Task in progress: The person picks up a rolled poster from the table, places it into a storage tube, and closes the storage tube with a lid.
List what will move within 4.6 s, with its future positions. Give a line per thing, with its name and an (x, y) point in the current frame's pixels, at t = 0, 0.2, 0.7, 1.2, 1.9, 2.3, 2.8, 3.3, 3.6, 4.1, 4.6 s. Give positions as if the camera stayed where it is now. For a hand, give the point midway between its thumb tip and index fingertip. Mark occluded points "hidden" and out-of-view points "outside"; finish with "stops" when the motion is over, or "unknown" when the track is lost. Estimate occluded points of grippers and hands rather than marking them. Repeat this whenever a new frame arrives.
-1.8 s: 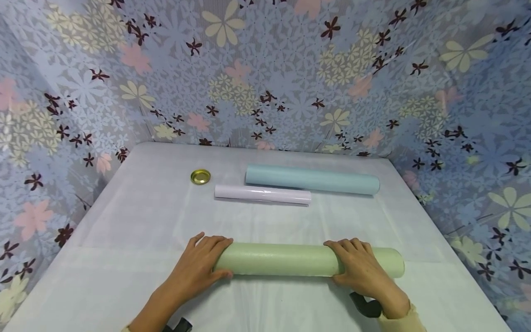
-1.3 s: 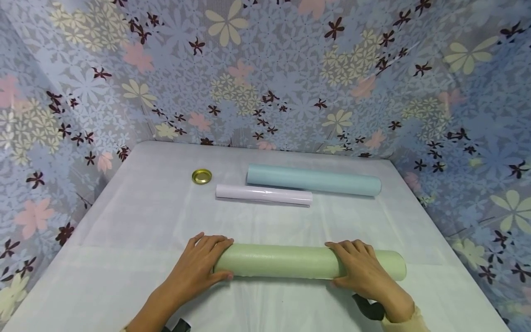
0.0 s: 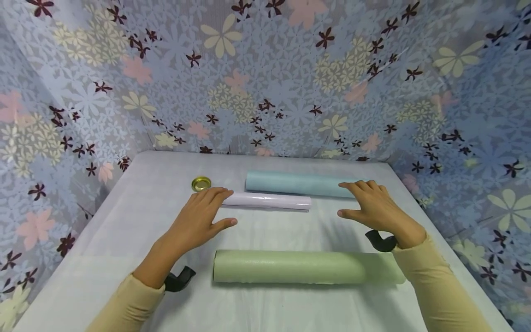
left hand: (241, 207) (245, 198) (249, 190) (249, 192) (251, 196) stops
right hand: (343, 198) (341, 190) (336, 181) (341, 181) (338, 181) stops

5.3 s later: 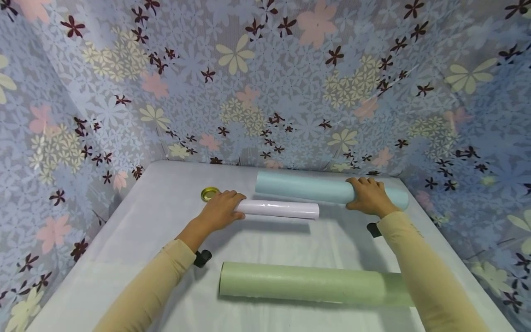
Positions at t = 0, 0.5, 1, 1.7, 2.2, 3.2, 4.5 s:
rolled white poster: (270, 208) (265, 208) (261, 206) (253, 201) (243, 198) (226, 192) (217, 186)
light blue storage tube: (332, 190) (339, 187) (341, 187) (350, 187) (354, 188) (362, 189) (361, 191)
left hand: (253, 207) (247, 206) (243, 205) (232, 200) (223, 198) (205, 193) (199, 189)
right hand: (352, 192) (359, 190) (363, 189) (370, 189) (373, 190) (382, 191) (383, 194)

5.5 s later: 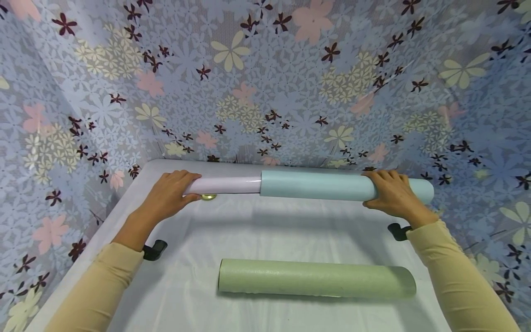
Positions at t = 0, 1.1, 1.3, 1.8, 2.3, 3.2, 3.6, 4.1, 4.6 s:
rolled white poster: (235, 185) (255, 186) (258, 186) (265, 187) (271, 187) (278, 188) (278, 187) (277, 188) (269, 189)
light blue storage tube: (346, 187) (335, 187) (334, 187) (331, 189) (329, 188) (329, 188) (329, 188) (331, 190) (334, 190)
left hand: (209, 187) (227, 187) (230, 187) (236, 188) (241, 187) (248, 188) (248, 188) (248, 189) (240, 187)
right hand: (369, 189) (358, 189) (358, 189) (355, 190) (354, 189) (354, 190) stops

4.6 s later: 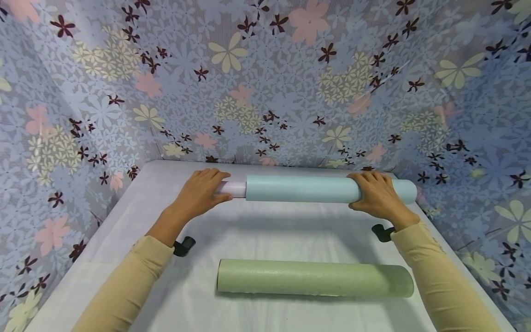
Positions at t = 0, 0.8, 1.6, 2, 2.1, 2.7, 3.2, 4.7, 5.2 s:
rolled white poster: (267, 189) (266, 190) (268, 190) (267, 191) (267, 191) (270, 191) (280, 192) hidden hidden
left hand: (238, 187) (219, 185) (217, 188) (218, 189) (218, 189) (223, 188) (233, 189) (250, 190) (252, 190)

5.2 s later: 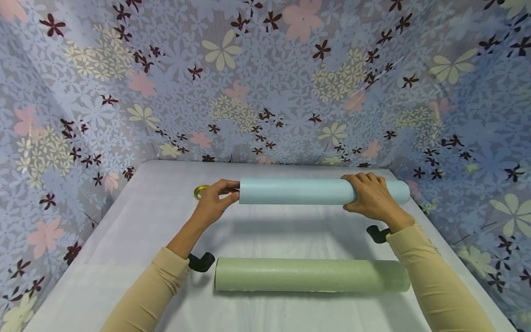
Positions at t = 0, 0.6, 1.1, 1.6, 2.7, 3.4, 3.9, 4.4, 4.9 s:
left hand: (248, 189) (224, 185) (209, 184) (209, 185) (216, 188) (215, 189) (213, 187) (212, 182) (217, 180)

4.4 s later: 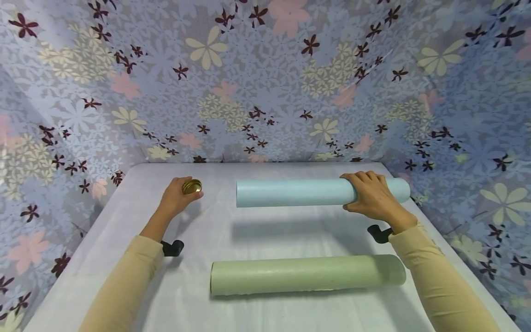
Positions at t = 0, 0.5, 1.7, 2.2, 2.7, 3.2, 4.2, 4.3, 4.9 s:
light blue storage tube: (324, 192) (322, 191) (316, 192) stops
gold metal lid: (192, 187) (195, 186) (218, 191) (223, 194) (225, 195) (224, 199) (223, 193) (223, 193) (219, 192)
left hand: (204, 184) (209, 182) (225, 189) (232, 190) (232, 190) (231, 195) (230, 188) (227, 187) (235, 185)

